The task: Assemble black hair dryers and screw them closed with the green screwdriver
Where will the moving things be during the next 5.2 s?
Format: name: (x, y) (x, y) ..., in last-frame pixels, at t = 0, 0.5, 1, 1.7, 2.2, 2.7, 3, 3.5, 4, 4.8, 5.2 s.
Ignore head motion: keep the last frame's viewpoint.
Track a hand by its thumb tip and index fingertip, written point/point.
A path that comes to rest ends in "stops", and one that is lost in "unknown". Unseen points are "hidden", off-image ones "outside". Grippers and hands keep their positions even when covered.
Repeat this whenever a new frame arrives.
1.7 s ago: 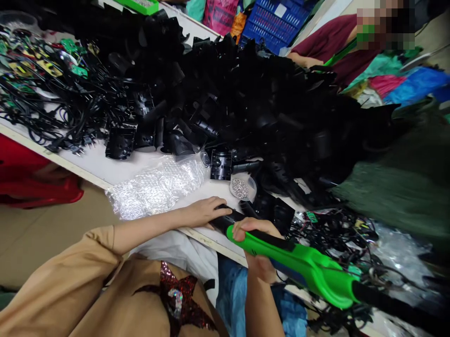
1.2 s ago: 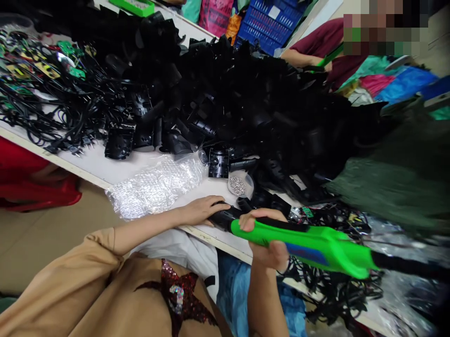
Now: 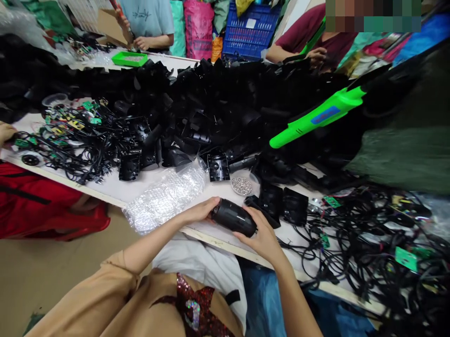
green electric screwdriver: (318, 116) (318, 116) (318, 116) (318, 116) (318, 116) (318, 116) (318, 116) (318, 116) (318, 116) (318, 116) (331, 140)
black U-shaped plastic bracket: hidden hidden (186, 116) (187, 190) (202, 203) (217, 217) (222, 217) (225, 214) (225, 214) (227, 218) (227, 218)
left hand: (221, 198)/(226, 205) (195, 144)/(198, 142) (191, 117)/(190, 116) (183, 202)/(184, 201) (195, 210)/(199, 205) (212, 224)/(212, 226) (217, 225)/(219, 227) (220, 219)/(220, 227) (221, 216)/(217, 225) (213, 202)/(214, 203) (246, 182)/(244, 185)
right hand: (237, 231)/(243, 207) (235, 231)/(244, 210) (232, 229)/(249, 214) (232, 231)/(250, 214) (233, 227)/(248, 208) (229, 221)/(244, 208) (229, 221)/(246, 208) (229, 219)/(246, 207) (228, 219)/(247, 206) (254, 220)/(270, 205) (295, 152)/(308, 135)

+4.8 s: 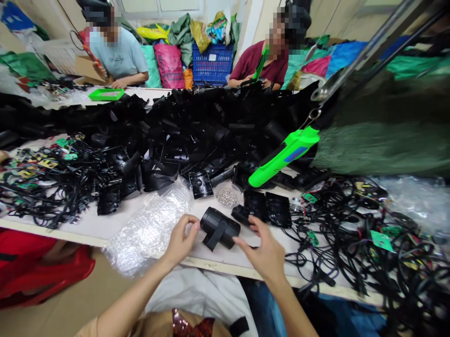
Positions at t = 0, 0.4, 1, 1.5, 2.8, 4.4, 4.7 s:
green electric screwdriver: (284, 156) (269, 154) (287, 176) (336, 230) (318, 224) hidden (283, 201)
left hand: (197, 222)/(200, 222) (229, 194)/(228, 197) (228, 186)/(227, 191) (214, 207)/(212, 214) (214, 232)/(222, 213) (213, 236)/(226, 214) (213, 240)/(226, 216)
right hand: (240, 232)/(253, 214) (257, 163)/(266, 146) (262, 181)/(265, 166) (349, 235)/(299, 201) (281, 220)/(259, 203) unknown

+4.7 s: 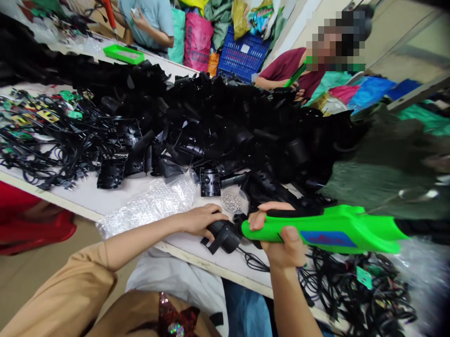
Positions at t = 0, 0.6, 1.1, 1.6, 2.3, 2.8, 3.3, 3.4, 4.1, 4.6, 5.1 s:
green electric screwdriver: (318, 231) (386, 257) (392, 249) outside hidden hidden outside outside outside outside (325, 196)
black cylindrical hair dryer body with cord: (225, 235) (232, 241) (232, 241) (232, 241) (232, 241) (232, 241) (226, 236) (225, 237) (228, 236) stops
black U-shaped plastic bracket: (217, 242) (220, 246) (220, 246) (220, 246) (220, 246) (220, 246) (222, 244) (222, 248) (229, 223) (229, 223) (227, 227)
left hand: (214, 241)/(232, 221) (234, 200)/(233, 203) (238, 196)/(239, 196) (227, 208)/(221, 209) (229, 211)/(223, 216) (229, 209)/(229, 216) (218, 230)/(217, 215) (218, 236)/(218, 221) (204, 240)/(214, 239) (220, 252)/(226, 230) (220, 256)/(223, 227)
right hand: (288, 228)/(264, 210) (299, 231)/(300, 214) (305, 220)/(305, 207) (437, 328)/(367, 255) (416, 317)/(352, 249) (431, 317)/(355, 250) (380, 271)/(336, 234) (375, 264)/(332, 230) (408, 286)/(351, 241) (352, 247)/(329, 223) (274, 194)/(282, 183)

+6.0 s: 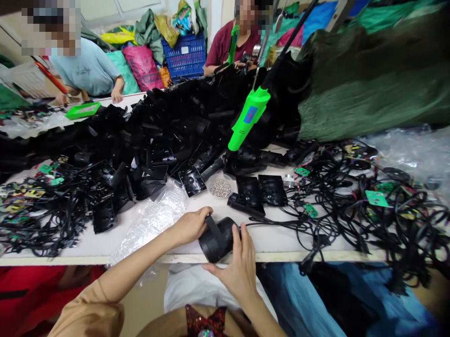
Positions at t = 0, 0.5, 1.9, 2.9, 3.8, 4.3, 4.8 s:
green electric screwdriver: (248, 119) (248, 119) (248, 119) (248, 119) (248, 119) (248, 119) (250, 139)
black U-shaped plastic bracket: (214, 230) (219, 229) (221, 229) (219, 225) (222, 223) (221, 227) (215, 221)
left hand: (204, 222)/(214, 211) (218, 228)/(221, 222) (217, 231)/(224, 223) (218, 228)/(223, 219) (222, 229)/(226, 221) (221, 236)/(228, 216) (215, 190)/(216, 182)
right hand: (206, 258)/(235, 226) (216, 252)/(238, 218) (211, 249)/(230, 216) (210, 247)/(229, 214) (214, 249)/(231, 211) (213, 254)/(233, 215) (243, 151)/(246, 134)

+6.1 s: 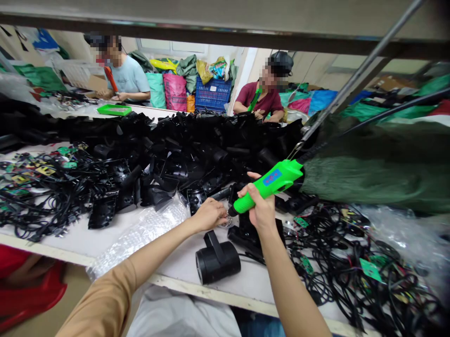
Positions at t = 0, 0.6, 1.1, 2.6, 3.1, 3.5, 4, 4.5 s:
green electric screwdriver: (267, 185) (324, 247) (310, 257) (303, 216) (259, 161) stops
black cylindrical hair dryer body with cord: (218, 263) (221, 262) (222, 263) (224, 263) (212, 258) (213, 260) (210, 257) (217, 257)
black U-shaped plastic bracket: (214, 247) (216, 247) (214, 241) (217, 242) (206, 236) (208, 238) (210, 237) (217, 237)
left hand: (230, 223)/(224, 218) (218, 289)/(214, 245) (218, 285)/(218, 245) (216, 279)/(222, 248) (205, 272)/(214, 244) (207, 278)/(215, 248) (208, 277)/(211, 231) (207, 273)/(209, 227)
right hand: (249, 184)/(249, 175) (299, 240)/(273, 218) (276, 256)/(259, 229) (249, 213)/(253, 202) (268, 240)/(273, 230) (244, 264)/(240, 261) (214, 264)/(210, 248) (218, 260)/(214, 253)

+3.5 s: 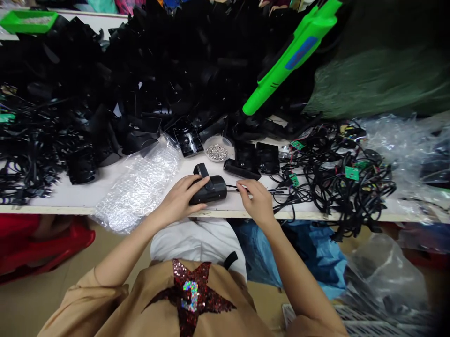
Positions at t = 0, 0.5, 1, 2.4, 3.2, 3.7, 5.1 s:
black U-shaped plastic bracket: (202, 173) (204, 172) (212, 171) (206, 181) (204, 180) (203, 180) (205, 174)
left hand: (205, 204)/(210, 178) (206, 202)/(204, 164) (205, 200)/(201, 161) (204, 208)/(203, 184) (205, 205)/(206, 187) (206, 204)/(205, 185) (209, 197)/(207, 180)
right hand: (239, 187)/(235, 185) (210, 192)/(204, 180) (214, 188)/(209, 183) (229, 186)/(229, 187) (227, 182)/(225, 184) (228, 178)/(222, 179) (210, 188)/(207, 187)

